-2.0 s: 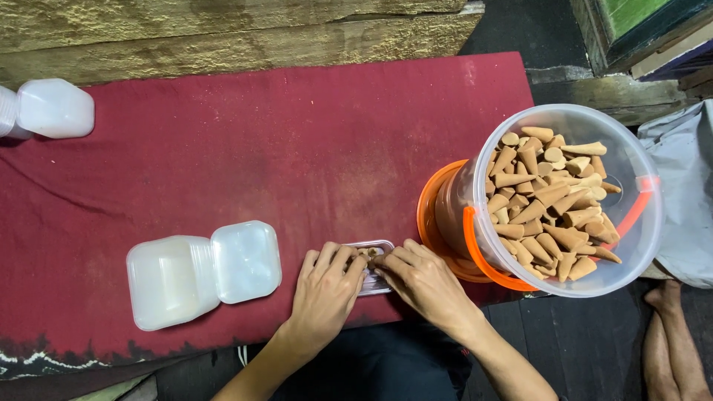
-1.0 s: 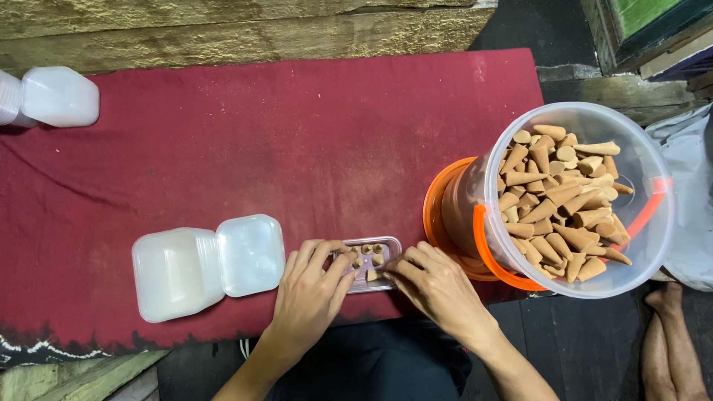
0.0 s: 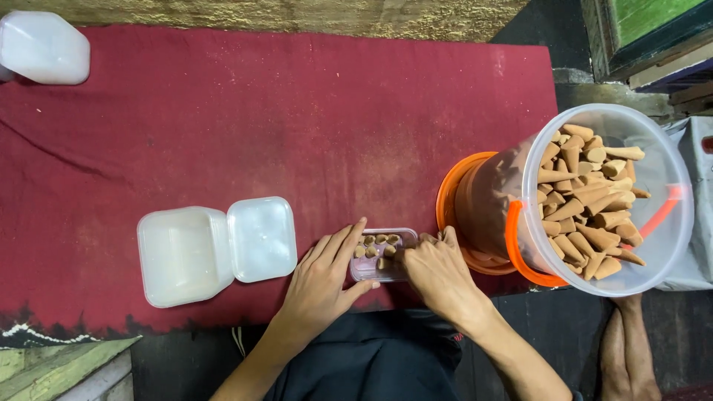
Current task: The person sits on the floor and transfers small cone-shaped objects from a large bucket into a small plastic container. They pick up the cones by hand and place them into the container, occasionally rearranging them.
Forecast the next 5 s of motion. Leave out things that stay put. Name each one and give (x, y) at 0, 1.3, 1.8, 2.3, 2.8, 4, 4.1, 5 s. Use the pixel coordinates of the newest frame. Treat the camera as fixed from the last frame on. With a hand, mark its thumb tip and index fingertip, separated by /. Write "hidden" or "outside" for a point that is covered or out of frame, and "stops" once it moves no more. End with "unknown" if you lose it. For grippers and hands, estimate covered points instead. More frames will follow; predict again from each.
tan incense cone: (383, 264) hidden (400, 271) (386, 254) hidden (385, 250) stops
left hand: (378, 284)/(363, 221) (376, 284)/(364, 222) (376, 283)/(364, 223) (378, 283)/(360, 223) (377, 284)/(355, 222) (388, 288)/(363, 218) (390, 287)/(366, 219) (520, 258)/(509, 252)
right hand: (424, 260)/(420, 274) (399, 262)/(391, 260) (406, 277)/(398, 273) (395, 268)/(392, 254) (406, 256)/(390, 247) (415, 265)/(410, 250) (417, 272)/(413, 254) (695, 247)/(690, 256)

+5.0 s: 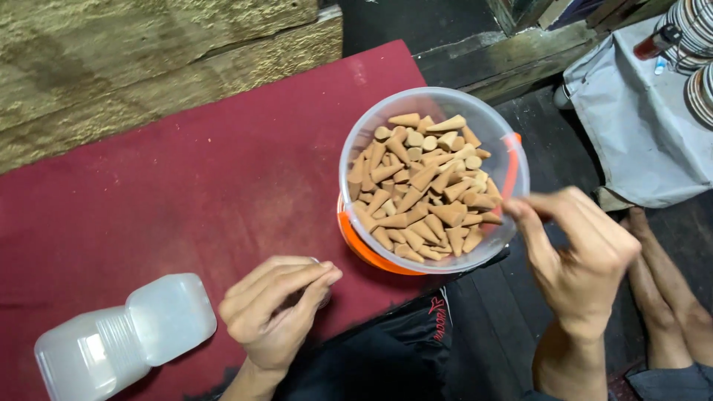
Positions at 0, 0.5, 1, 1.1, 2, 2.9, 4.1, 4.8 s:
tan incense cone: hidden hidden hidden hidden (390, 180) (258, 318) hidden (270, 307)
tan incense cone: hidden hidden hidden hidden (477, 183) (291, 310) hidden (278, 305)
left hand: (341, 268)/(325, 267) (426, 188)/(418, 163) (387, 140)/(406, 130) (399, 138)/(409, 131) (392, 185)/(400, 172) (259, 335)/(263, 315) (272, 308)/(281, 304) (264, 324)/(262, 306)
right hand: (508, 197)/(514, 206) (489, 154)/(488, 126) (470, 134)/(456, 114) (465, 141)/(464, 117) (468, 198)/(485, 174) (302, 326)/(295, 310) (296, 305)/(297, 306) (285, 311)/(289, 316)

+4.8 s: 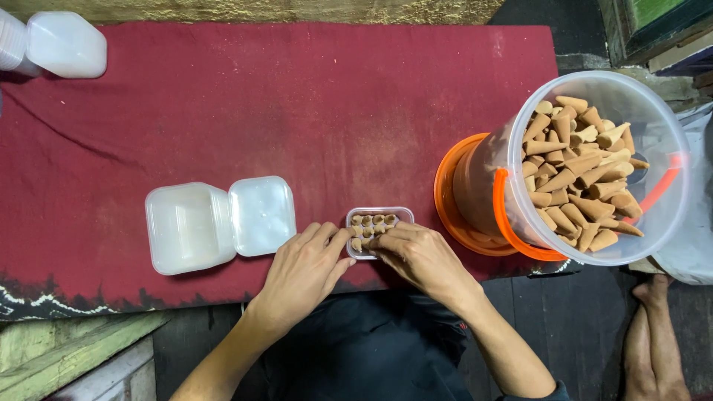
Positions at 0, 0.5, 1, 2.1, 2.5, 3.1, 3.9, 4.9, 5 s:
tan incense cone: hidden hidden hidden hidden hidden (569, 217) hidden (379, 243) (379, 243)
tan incense cone: hidden hidden hidden hidden (668, 186) (591, 272) (398, 241) (390, 242) (390, 241)
left hand: (348, 257)/(348, 240) (349, 258)/(348, 236) (381, 251)/(384, 246) (548, 117)/(545, 129) (582, 142)/(576, 135) (574, 225)/(569, 203) (384, 249)/(381, 249) (368, 254)/(368, 216) (365, 259)/(365, 211)
right hand: (375, 251)/(377, 257) (391, 251)/(389, 253) (543, 283)/(544, 264) (639, 159)/(651, 135) (687, 216)/(702, 192) (600, 285)/(611, 276) (415, 246)/(422, 256) (407, 248)/(407, 249) (404, 250)/(405, 252)

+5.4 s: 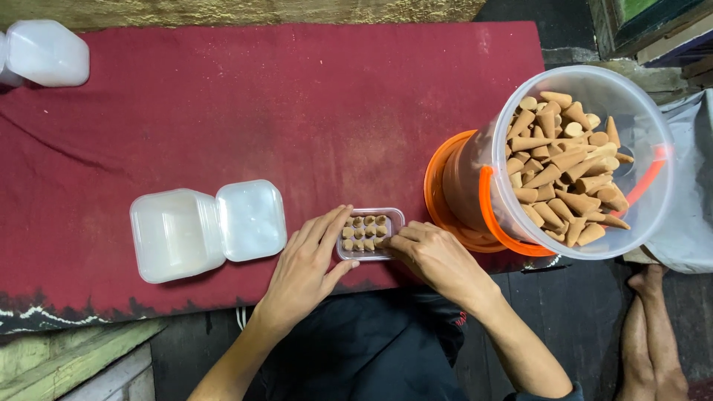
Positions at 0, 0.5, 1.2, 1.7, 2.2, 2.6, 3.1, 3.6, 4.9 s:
right hand: (395, 251)/(397, 257) (393, 252)/(395, 256) (400, 242)/(395, 241) (393, 241)/(391, 246) (382, 240)/(374, 237) (388, 244)/(377, 243) (384, 238)/(382, 237) (395, 242)/(392, 244) (391, 243)/(381, 241)

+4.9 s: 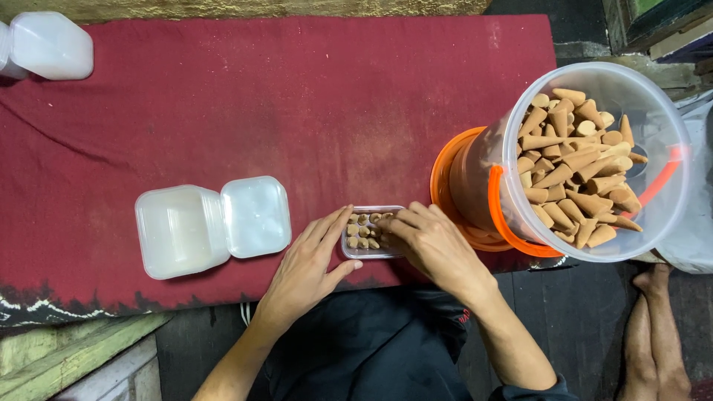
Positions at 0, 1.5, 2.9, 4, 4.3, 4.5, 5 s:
left hand: (360, 264)/(353, 209) (360, 264)/(352, 209) (359, 264)/(350, 208) (360, 263)/(350, 207) (362, 263)/(355, 208) (359, 248)/(362, 213) (367, 236)/(365, 233)
right hand: (398, 240)/(387, 238) (400, 239)/(393, 237) (381, 236)/(388, 238) (391, 239)/(388, 243) (392, 241)/(389, 246) (398, 239)/(392, 239) (397, 236)/(396, 241)

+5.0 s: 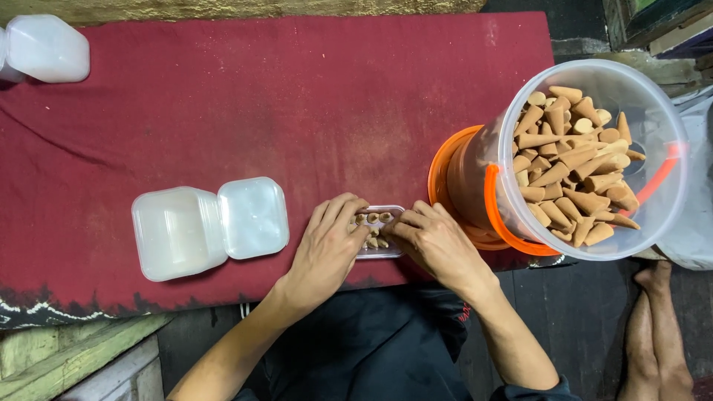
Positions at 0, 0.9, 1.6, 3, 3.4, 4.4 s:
left hand: (364, 236)/(362, 234) (366, 224)/(369, 211) (512, 200)/(512, 186) (547, 160)/(562, 154) (516, 134)/(556, 128) (524, 157)/(521, 169)
right hand: (394, 236)/(393, 241) (435, 274)/(418, 247) (653, 201)/(677, 187) (653, 185)/(636, 163) (641, 201)/(630, 174) (573, 215)/(579, 210)

